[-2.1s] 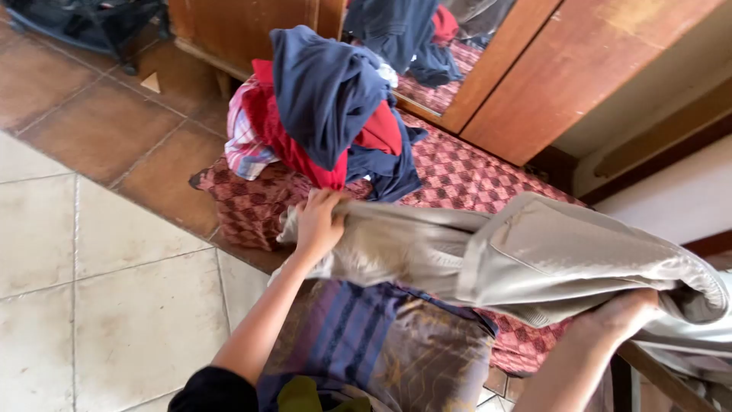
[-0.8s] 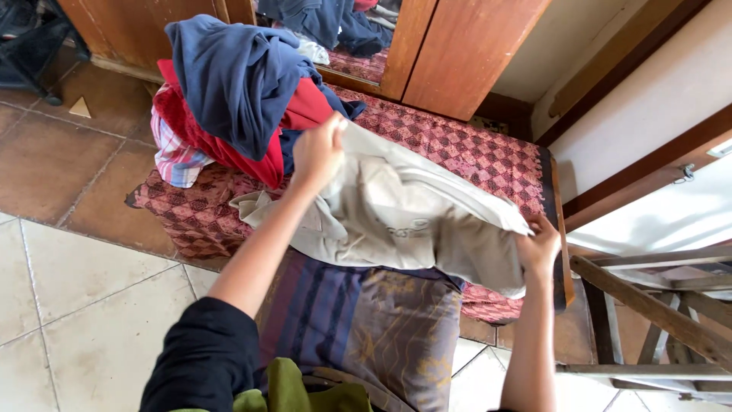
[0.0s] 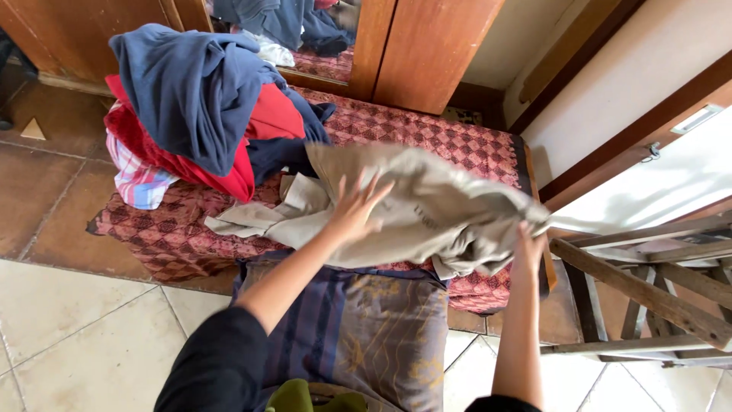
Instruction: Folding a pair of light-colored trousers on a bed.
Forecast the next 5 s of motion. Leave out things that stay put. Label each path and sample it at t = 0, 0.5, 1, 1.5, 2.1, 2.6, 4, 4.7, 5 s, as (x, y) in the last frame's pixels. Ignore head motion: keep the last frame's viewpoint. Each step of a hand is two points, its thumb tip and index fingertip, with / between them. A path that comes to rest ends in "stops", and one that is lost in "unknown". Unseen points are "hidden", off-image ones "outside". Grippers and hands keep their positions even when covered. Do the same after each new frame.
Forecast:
beige printed T-shirt: (409, 208) (402, 209) (395, 200) (421, 206) (373, 239) (366, 227) (410, 164) (387, 159) (386, 177)
left hand: (380, 227)/(392, 183) (331, 176)/(333, 161) (403, 253)/(399, 262) (340, 181)/(371, 188) (268, 197)/(265, 201) (301, 207)/(279, 208) (305, 78)/(314, 81) (271, 148)/(261, 143) (264, 183)/(259, 187)
right hand: (519, 219)/(537, 215) (524, 247)/(518, 244) (462, 261)/(464, 258) (556, 253)/(548, 239) (510, 271)/(501, 259) (449, 254)/(470, 259) (516, 186)/(539, 166) (514, 255)/(519, 259) (517, 264)/(524, 273)

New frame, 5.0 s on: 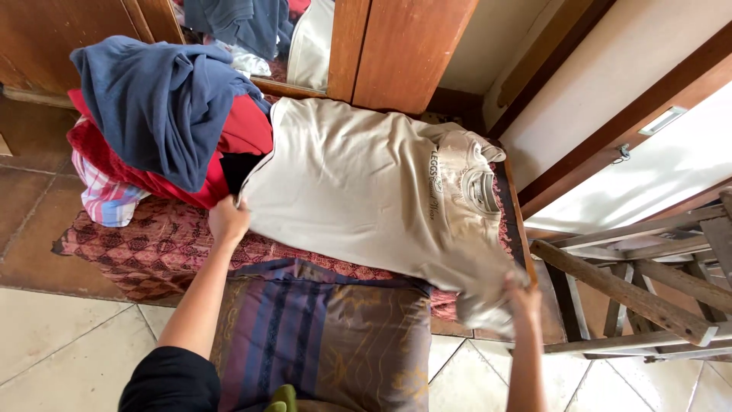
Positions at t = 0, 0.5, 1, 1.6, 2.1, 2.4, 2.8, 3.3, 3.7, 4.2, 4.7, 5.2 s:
beige printed T-shirt: (372, 189) (365, 208) (365, 211) (365, 226) (373, 222) (370, 220) (370, 218) (379, 211) (372, 209) (375, 210) (368, 215) (368, 217)
left hand: (246, 199)/(241, 203) (233, 242)/(227, 248) (232, 262)/(219, 257) (317, 226)/(311, 204) (331, 150)/(330, 137) (319, 120)/(323, 113) (313, 133)/(322, 122) (315, 106)/(310, 108) (348, 154)/(347, 134) (351, 169)/(345, 144) (256, 249)/(244, 225) (230, 266)/(219, 269)
right hand: (506, 273)/(512, 281) (510, 321)/(518, 328) (513, 326)/(513, 317) (508, 257)/(519, 263) (489, 185)/(504, 183) (470, 171)/(484, 165) (469, 161)/(488, 166) (504, 144)/(513, 143) (499, 189)/(506, 187) (422, 226)/(428, 210) (474, 288)/(483, 274) (388, 253)/(398, 233)

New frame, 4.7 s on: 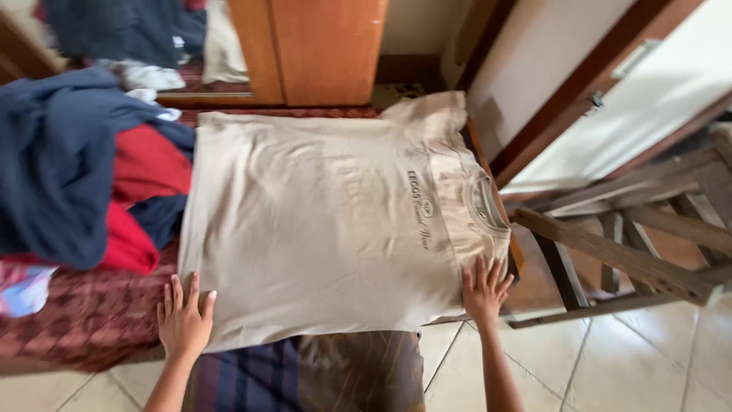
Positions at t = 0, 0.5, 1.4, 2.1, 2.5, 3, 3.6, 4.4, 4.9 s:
beige printed T-shirt: (337, 223) (337, 227) (338, 222) (334, 224) (329, 228) stops
left hand: (215, 295)/(194, 270) (191, 318)/(182, 322) (200, 215)/(189, 215) (264, 202)/(244, 181) (226, 249)/(218, 224) (243, 270)/(238, 249) (237, 270)/(228, 244) stops
right hand: (472, 274)/(478, 258) (369, 262)/(375, 235) (324, 265)/(330, 242) (322, 263)/(328, 240) (320, 264)/(326, 241) (265, 291)/(259, 265) (364, 245)/(362, 224) (483, 293)/(479, 293) (493, 295)/(514, 280)

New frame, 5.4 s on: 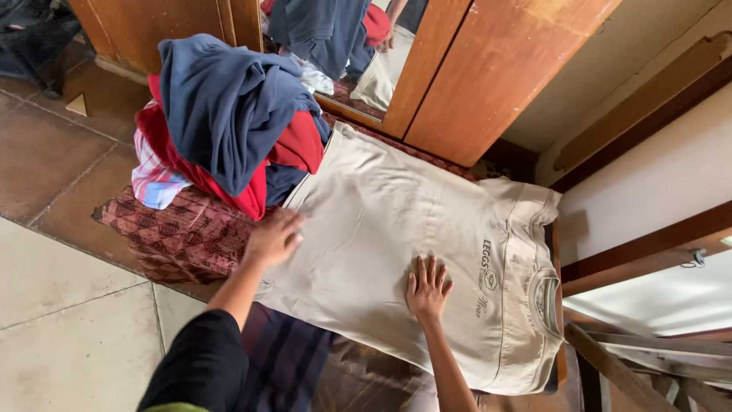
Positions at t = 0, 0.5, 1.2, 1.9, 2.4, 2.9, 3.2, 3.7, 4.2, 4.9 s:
left hand: (296, 229)/(297, 211) (364, 252)/(368, 232) (267, 258)/(241, 248) (256, 258)/(246, 261) (260, 257)/(251, 258) (254, 268)/(247, 248) (343, 251)/(337, 225) (323, 214)/(323, 194) (323, 212)/(323, 189) (320, 209)/(320, 186)
right hand: (410, 273)/(421, 254) (414, 273)/(424, 254) (386, 269)/(405, 254) (328, 300)/(336, 276) (287, 298)/(298, 280) (299, 290)/(297, 282) (397, 271)/(415, 260) (418, 237)/(432, 226) (354, 155)/(359, 144) (383, 152)/(403, 148)

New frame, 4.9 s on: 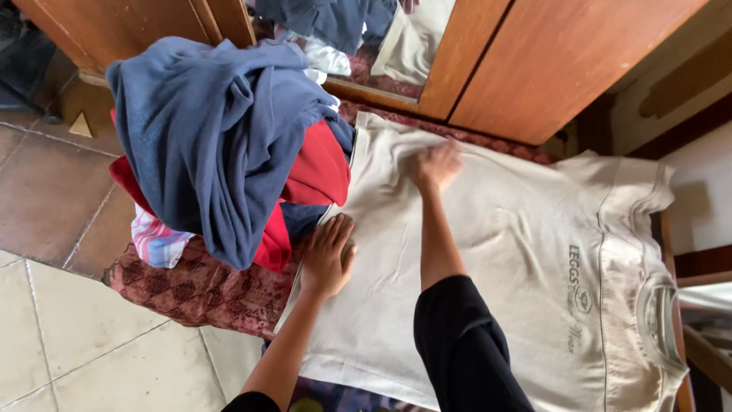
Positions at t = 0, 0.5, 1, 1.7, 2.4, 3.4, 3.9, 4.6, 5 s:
beige printed T-shirt: (475, 269) (474, 266) (470, 275) (460, 280) (456, 273) (453, 277) (458, 270) (452, 284) (456, 291)
left hand: (354, 249)/(350, 220) (355, 249)/(350, 220) (353, 251)/(350, 222) (348, 248)/(346, 220) (346, 247)/(345, 219) (312, 243)/(301, 244) (307, 270)/(287, 270) (280, 310)/(271, 304) (283, 318)/(270, 312)
right hand: (420, 149)/(445, 139) (526, 245)/(541, 229) (402, 228)/(413, 205) (637, 310)/(645, 318) (646, 297)/(660, 290) (668, 361)/(698, 367) (562, 363)/(575, 344) (552, 358)/(571, 338) (427, 379)/(425, 344)

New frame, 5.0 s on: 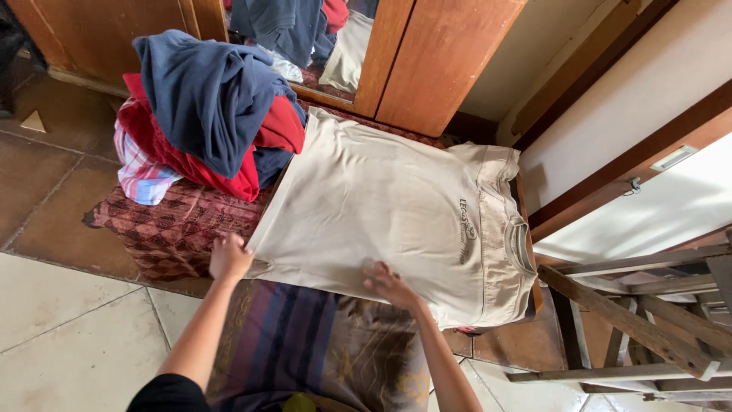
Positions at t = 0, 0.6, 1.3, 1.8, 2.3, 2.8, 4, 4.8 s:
beige printed T-shirt: (387, 220) (384, 214) (386, 205) (395, 204) stops
left hand: (254, 248)/(242, 244) (300, 226)/(295, 206) (282, 224)/(281, 204) (286, 226)/(284, 205) (285, 227)/(285, 205) (261, 232)/(246, 234) (284, 192)/(276, 198) (281, 194)/(274, 199)
right hand: (368, 284)/(366, 266) (426, 260)/(435, 241) (441, 239)/(437, 234) (385, 236)/(383, 217) (363, 202)/(374, 185) (412, 233)/(426, 219) (402, 211)/(411, 196) (403, 169)/(420, 163)

